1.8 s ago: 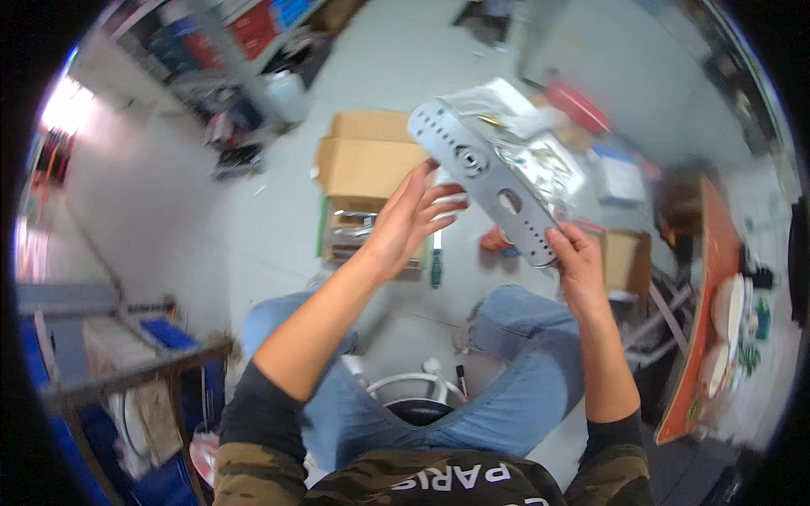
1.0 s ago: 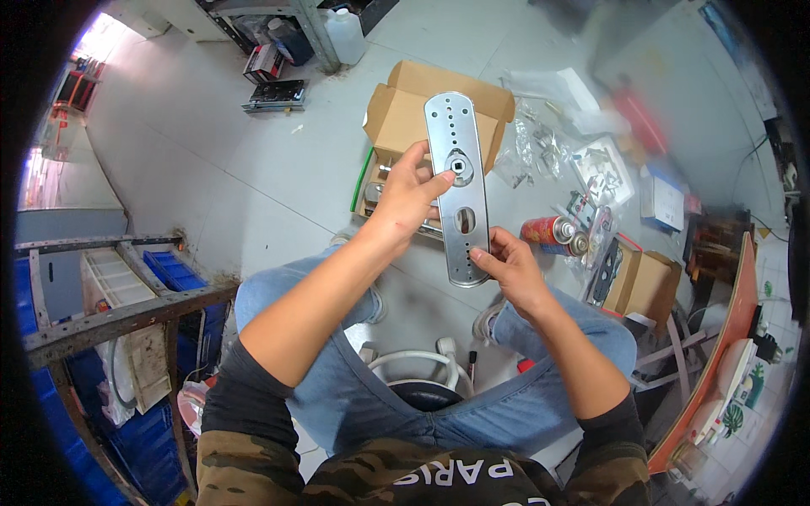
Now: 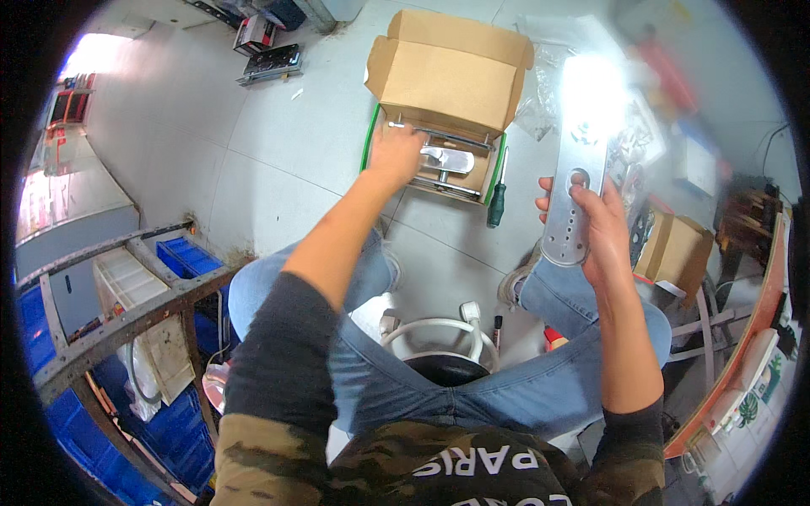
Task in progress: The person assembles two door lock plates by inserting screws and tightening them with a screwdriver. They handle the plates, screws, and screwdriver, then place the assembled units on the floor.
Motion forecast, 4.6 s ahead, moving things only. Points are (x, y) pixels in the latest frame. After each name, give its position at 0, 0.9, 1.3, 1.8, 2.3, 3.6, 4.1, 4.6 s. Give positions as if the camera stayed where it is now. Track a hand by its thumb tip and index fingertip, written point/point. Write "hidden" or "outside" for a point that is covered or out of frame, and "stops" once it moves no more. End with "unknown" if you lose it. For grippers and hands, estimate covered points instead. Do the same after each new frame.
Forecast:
silver lock plate with open screw holes: (582, 158) (579, 139) (554, 145) (551, 149) (577, 148) (594, 150) (617, 157) (609, 153)
silver lock plate with fitted screws: (443, 159) (455, 132) (481, 158) (444, 154) (455, 157) (410, 148) (433, 181) (433, 174)
left hand: (417, 148)/(418, 139) (420, 114)/(456, 112) (428, 108)/(493, 132) (409, 97)/(467, 127) (420, 90)/(476, 120) (438, 161)/(433, 145) (424, 169)/(428, 167) (429, 156)/(434, 144)
right hand: (576, 187)/(568, 169) (582, 166)/(575, 139) (560, 171)/(548, 141) (558, 185)/(539, 154) (597, 166)/(564, 149) (614, 164)/(585, 144) (645, 178)/(609, 154) (633, 170)/(601, 150)

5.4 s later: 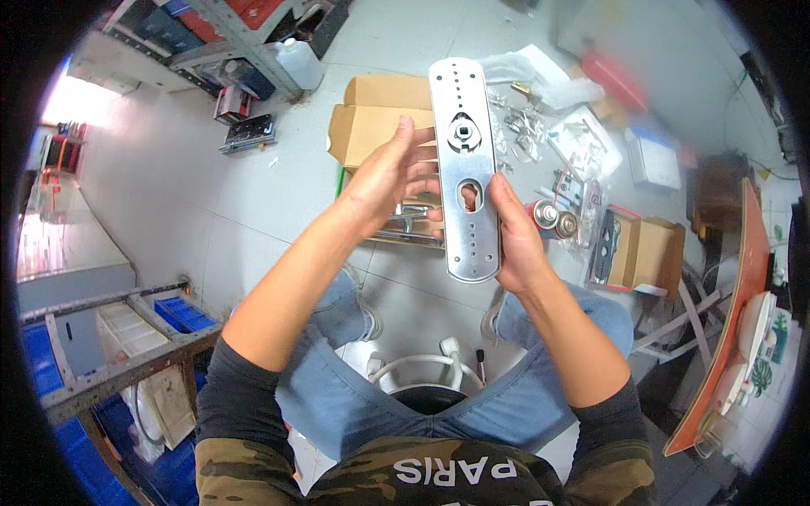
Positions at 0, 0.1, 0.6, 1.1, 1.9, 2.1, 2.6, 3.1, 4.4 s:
silver lock plate with open screw holes: (467, 167) (450, 167) (425, 189) (426, 199) (428, 202) (424, 205) (423, 208) (417, 205) (419, 201)
left hand: (405, 119)/(445, 136) (406, 122)/(434, 134) (413, 163)/(413, 156) (425, 175)/(416, 158) (415, 159)/(418, 155) (393, 142)/(407, 154) (390, 143)/(405, 157) (387, 144)/(399, 153) (404, 151)/(404, 149)
right hand: (495, 173)/(458, 164) (477, 180)/(445, 171) (447, 196)/(424, 191) (452, 199)/(422, 200) (444, 209)/(426, 210) (441, 215)/(423, 215) (434, 233)/(423, 217) (429, 242)/(425, 205) (435, 237)/(433, 202)

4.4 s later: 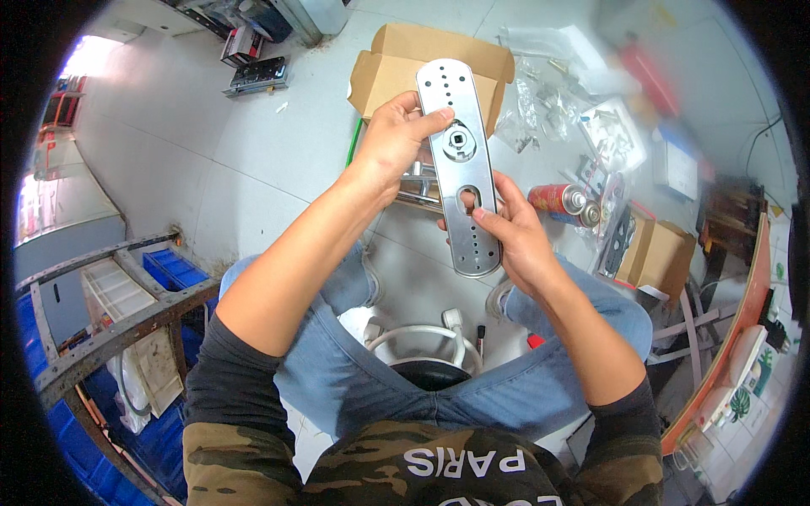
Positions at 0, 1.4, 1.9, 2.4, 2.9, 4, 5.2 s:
left hand: (455, 109)/(451, 106) (453, 102)/(451, 96) (459, 103)/(456, 94) (456, 96)/(456, 94) (461, 118)/(454, 103) (444, 80)/(452, 84) (454, 105)/(449, 97)

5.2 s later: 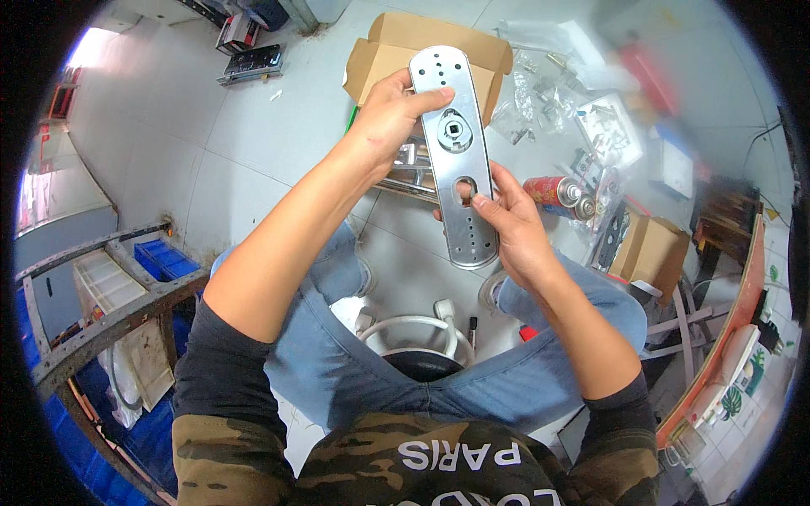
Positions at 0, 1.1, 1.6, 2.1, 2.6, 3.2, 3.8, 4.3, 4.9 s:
silver lock plate with open screw holes: (458, 159) (461, 147) (462, 154) (537, 144) (552, 155) (507, 143) (491, 146) (484, 152) (481, 153)
silver lock plate with fitted screws: (406, 178) (406, 178) (406, 178) (396, 168) (413, 128) (435, 140) (431, 139) (429, 146) (427, 148)
left hand: (453, 93)/(448, 84) (461, 87)/(455, 58) (454, 81)/(452, 74) (400, 176)/(398, 163) (420, 129)/(413, 126) (456, 134)/(459, 130) (460, 145)/(456, 131) (459, 159)/(445, 140) (459, 160)/(444, 141)
right hand: (473, 194)/(467, 161) (477, 197)/(473, 155) (476, 194)/(471, 158) (542, 176)/(537, 151) (556, 185)/(551, 162) (517, 184)/(512, 149) (503, 185)/(499, 153) (493, 190)/(491, 159) (492, 191)/(489, 160)

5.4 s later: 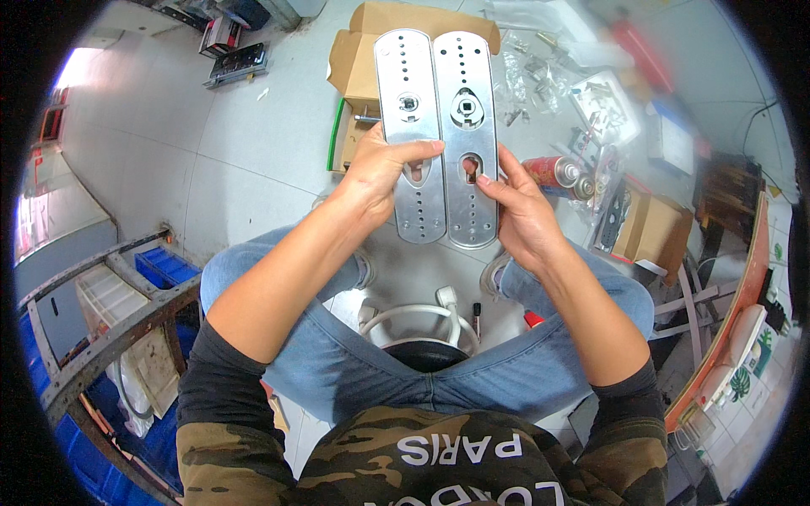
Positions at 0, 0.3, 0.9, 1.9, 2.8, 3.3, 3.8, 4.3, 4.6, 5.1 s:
silver lock plate with open screw holes: (468, 138) (470, 139) (467, 140) (462, 144) (471, 138) (473, 139) (470, 141) (460, 136) (436, 116) (400, 122)
silver lock plate with fitted screws: (413, 135) (413, 136) (410, 136) (408, 142) (417, 140) (425, 139) (428, 139) (415, 140) (396, 119) (361, 139)
left hand: (445, 147)/(429, 129) (447, 146)/(430, 131) (430, 138)/(422, 129) (434, 142)/(426, 134) (436, 123)/(437, 120) (442, 133)/(439, 121) (448, 145)/(445, 127) (442, 142)/(446, 130) (409, 118)/(409, 106) (369, 128)/(371, 127)
right hand: (480, 177)/(479, 143) (480, 178)/(480, 145) (481, 179)/(482, 144) (473, 180)/(478, 147) (484, 176)/(483, 144) (483, 178)/(480, 146) (477, 182)/(477, 149) (469, 176)/(466, 142) (521, 127)/(505, 124) (461, 218)/(460, 203)

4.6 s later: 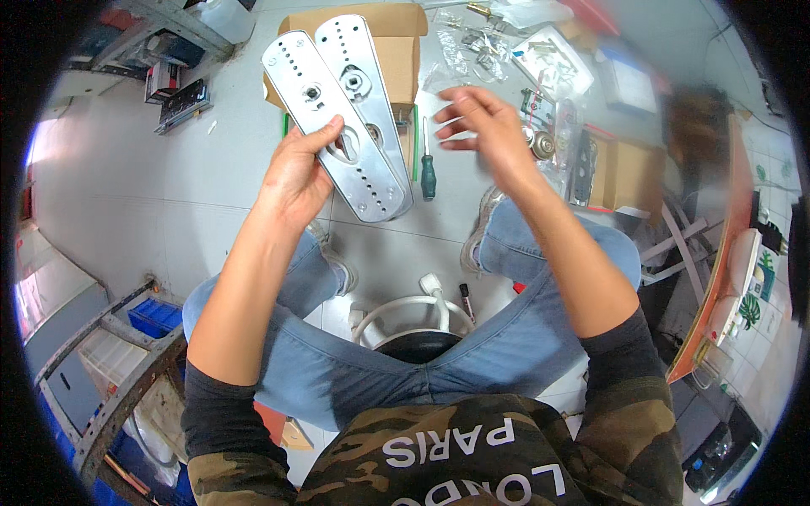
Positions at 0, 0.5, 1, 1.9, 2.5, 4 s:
silver lock plate with open screw holes: (366, 110) (330, 125) (348, 90) (376, 125) (371, 126) (354, 104)
silver lock plate with fitted screws: (332, 123) (291, 143) (306, 109) (341, 125) (336, 125) (328, 124)
green-handled screwdriver: (428, 162) (432, 166) (476, 88) (465, 63) (457, 53) (452, 44)
left hand: (338, 119)/(339, 107) (300, 139)/(305, 137) (323, 107)/(324, 95) (357, 138)/(355, 126) (355, 134)/(350, 123) (331, 143)/(319, 134)
right hand: (454, 99)/(440, 101) (428, 203)/(425, 189) (476, 108)/(492, 97) (521, 92)/(544, 49) (527, 75)/(544, 41) (526, 41)/(519, 52)

